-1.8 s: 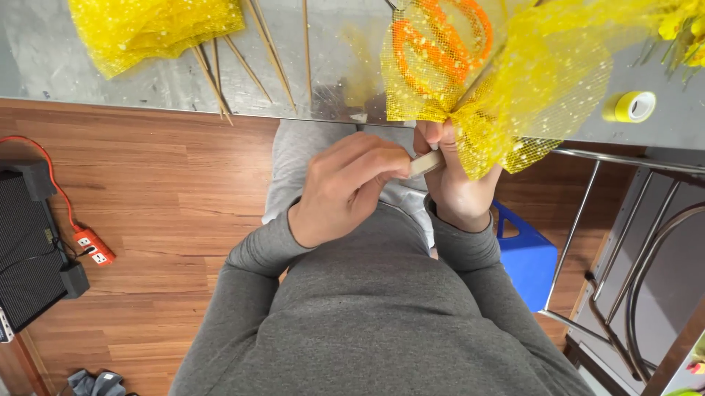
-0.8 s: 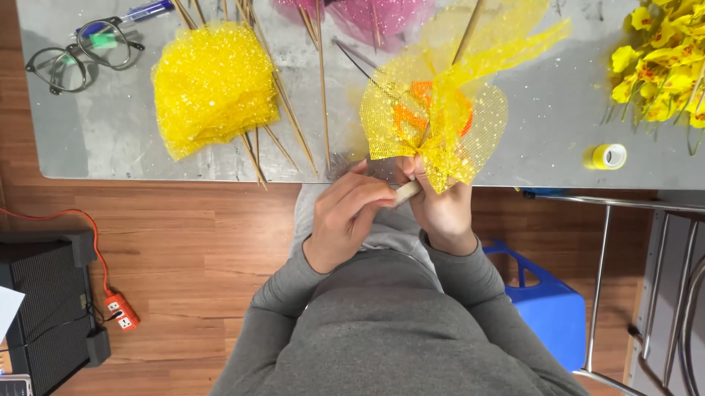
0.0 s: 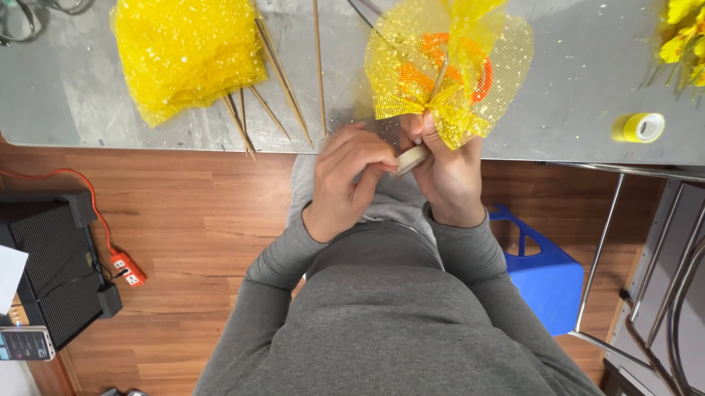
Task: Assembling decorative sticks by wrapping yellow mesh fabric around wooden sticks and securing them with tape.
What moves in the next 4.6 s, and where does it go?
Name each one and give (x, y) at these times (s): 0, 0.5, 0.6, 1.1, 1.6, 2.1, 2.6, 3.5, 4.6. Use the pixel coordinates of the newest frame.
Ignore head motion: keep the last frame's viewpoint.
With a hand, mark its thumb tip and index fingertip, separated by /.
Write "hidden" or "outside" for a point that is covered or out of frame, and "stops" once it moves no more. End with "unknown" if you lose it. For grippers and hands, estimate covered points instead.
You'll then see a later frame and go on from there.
wooden stick with yellow mesh: (454, 49) (391, 73) (405, 67) (427, 51) (430, 44) (381, 74) (225, 128) (217, 161) (230, 174)
roll of clear tape: (410, 161) (398, 170) (401, 170) (413, 154) (424, 151) hidden hidden hidden hidden
left hand: (395, 158)/(396, 163) (387, 172)/(379, 171) (392, 181)/(382, 180) (393, 195)/(383, 201) (369, 235)/(387, 237) (386, 216)/(394, 220) (401, 191)/(396, 189) (373, 154)/(375, 154) (372, 146)/(371, 154)
right hand: (426, 111)/(423, 129) (395, 131)/(399, 126) (403, 127)/(404, 124) (419, 103)/(413, 115) (426, 104)/(439, 103) (441, 114)/(442, 118) (388, 141)/(397, 156) (380, 156)/(388, 165) (388, 167)/(401, 173)

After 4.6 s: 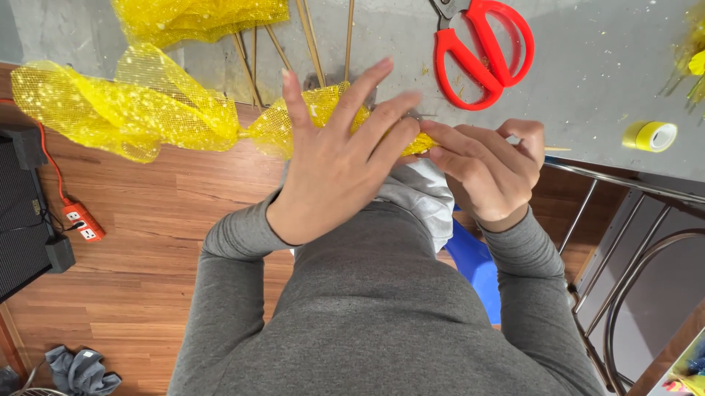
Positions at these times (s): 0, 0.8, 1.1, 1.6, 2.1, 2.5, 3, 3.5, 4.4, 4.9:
wooden stick with yellow mesh: (242, 130) (234, 132) (237, 111) (237, 46) (450, 40) (444, 43) (434, 44) (476, 50) (451, 33) (443, 34)
roll of clear tape: hidden hidden hidden (409, 142) (367, 115) (377, 118) (379, 125) (376, 120) (372, 113) (367, 119)
left hand: (408, 119)/(405, 128) (416, 116)/(414, 133) (405, 105)/(413, 128) (397, 86)/(406, 112) (433, 146)/(359, 103) (419, 114)/(411, 97) (401, 105)/(400, 99) (428, 115)/(420, 78) (428, 116)/(418, 108) (426, 112)/(411, 118)
right hand: (427, 145)/(438, 154) (421, 129)/(431, 132) (421, 127)/(433, 129) (427, 117)/(432, 94) (452, 111)/(438, 99) (453, 108)/(444, 120) (461, 105)/(454, 109) (432, 113)/(427, 139) (442, 107)/(418, 132) (433, 128)/(423, 109)

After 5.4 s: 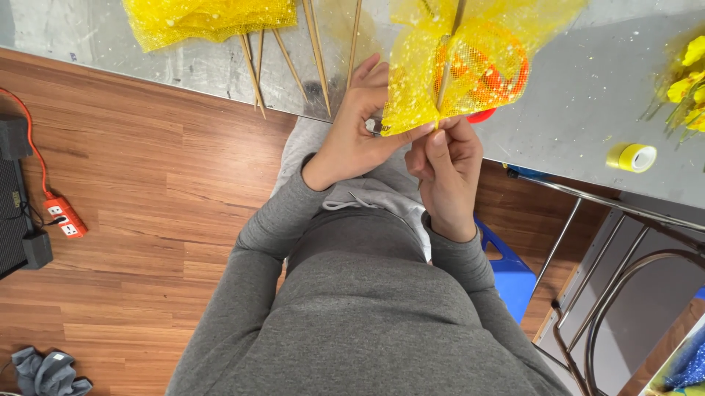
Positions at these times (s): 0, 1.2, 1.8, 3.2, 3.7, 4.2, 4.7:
wooden stick with yellow mesh: (454, 49) (451, 56) (455, 56) (458, 47) (453, 57) (449, 48) (438, 54)
roll of clear tape: (374, 124) (381, 121) (381, 123) (379, 120) (386, 128) (388, 129) (386, 122)
left hand: (432, 125)/(405, 131) (421, 126)/(429, 117) (432, 122)/(425, 111) (429, 113)/(424, 113) (430, 121)/(420, 121) (427, 118)/(440, 115) (430, 132)/(449, 140)
right hand: (440, 135)/(433, 134) (440, 129)/(424, 117) (445, 125)/(430, 145) (449, 119)/(423, 134) (429, 131)/(420, 139) (482, 126)/(455, 113) (453, 112)/(440, 100)

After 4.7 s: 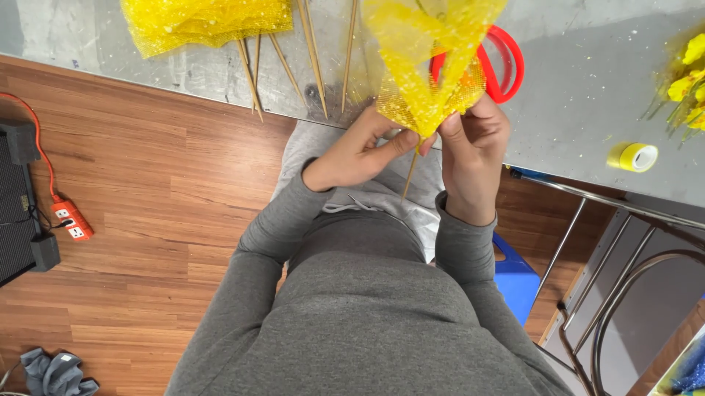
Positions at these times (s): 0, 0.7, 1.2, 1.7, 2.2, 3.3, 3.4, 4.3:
wooden stick with yellow mesh: (432, 55) (422, 41) (447, 44) (477, 43) (484, 43) (463, 45) (461, 44) (475, 44)
roll of clear tape: (382, 123) (379, 114) (390, 116) (412, 100) (409, 109) (395, 102) (396, 103) (400, 110)
left hand: (425, 132)/(444, 140) (416, 104)/(398, 136) (422, 100)/(412, 94) (447, 94)/(440, 58) (449, 98)/(449, 98) (447, 105)/(423, 101) (448, 105)/(439, 86) (454, 106)/(451, 96)
right hand: (447, 112)/(435, 100) (421, 128)/(407, 136) (431, 123)/(423, 126) (455, 110)/(435, 135) (447, 119)/(436, 139) (448, 118)/(434, 105) (450, 118)/(441, 86) (461, 113)/(444, 131)

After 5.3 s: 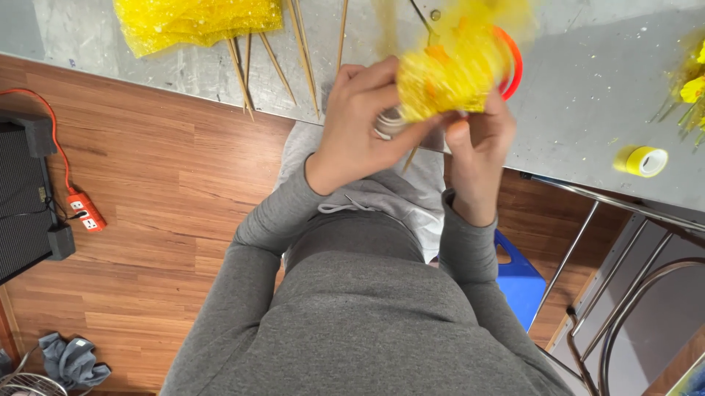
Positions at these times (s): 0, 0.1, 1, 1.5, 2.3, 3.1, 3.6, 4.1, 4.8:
wooden stick with yellow mesh: (457, 55) (500, 64) (504, 69) (429, 36) (444, 26) (457, 25) (447, 25) (452, 32) (490, 48)
roll of clear tape: (390, 121) (398, 129) (392, 134) (372, 108) (386, 98) (395, 96) (389, 90) (390, 104) (391, 121)
left hand: (434, 119)/(429, 105) (435, 127)/(430, 112) (431, 150)/(441, 153) (415, 101)/(408, 95) (439, 112)/(423, 66) (446, 94)/(428, 59) (428, 91)/(422, 54) (422, 100)/(418, 94) (427, 113)/(426, 91)
right hand: (453, 117)/(447, 89) (439, 101)/(446, 119) (446, 52)/(432, 45) (418, 130)/(415, 119) (423, 122)/(430, 96) (423, 108)/(421, 103) (424, 114)/(412, 98) (419, 123)/(413, 124) (438, 88)/(441, 72)

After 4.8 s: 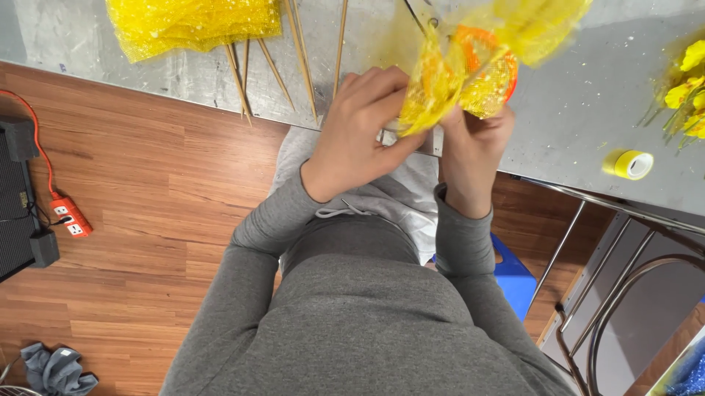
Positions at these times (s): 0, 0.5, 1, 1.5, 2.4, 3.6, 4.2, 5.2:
wooden stick with yellow mesh: (490, 61) (507, 76) (442, 48) (524, 76) (516, 55) (520, 61) (423, 63) (439, 34)
roll of clear tape: (392, 130) (391, 126) (368, 120) (397, 134) (400, 130) (407, 140) hidden (384, 114)
left hand: (427, 122)/(426, 101) (424, 138)/(425, 148) (415, 112)/(405, 112) (430, 140)/(434, 137) (439, 126)/(424, 118) (431, 144)/(425, 138) (387, 134)/(397, 105) (407, 48)/(388, 19)
right hand: (439, 99)/(442, 82) (441, 111)/(458, 88) (418, 153)/(442, 88) (450, 128)/(451, 132) (446, 111)/(468, 96) (437, 124)/(454, 98) (464, 119)/(482, 63) (391, 144)/(397, 142)

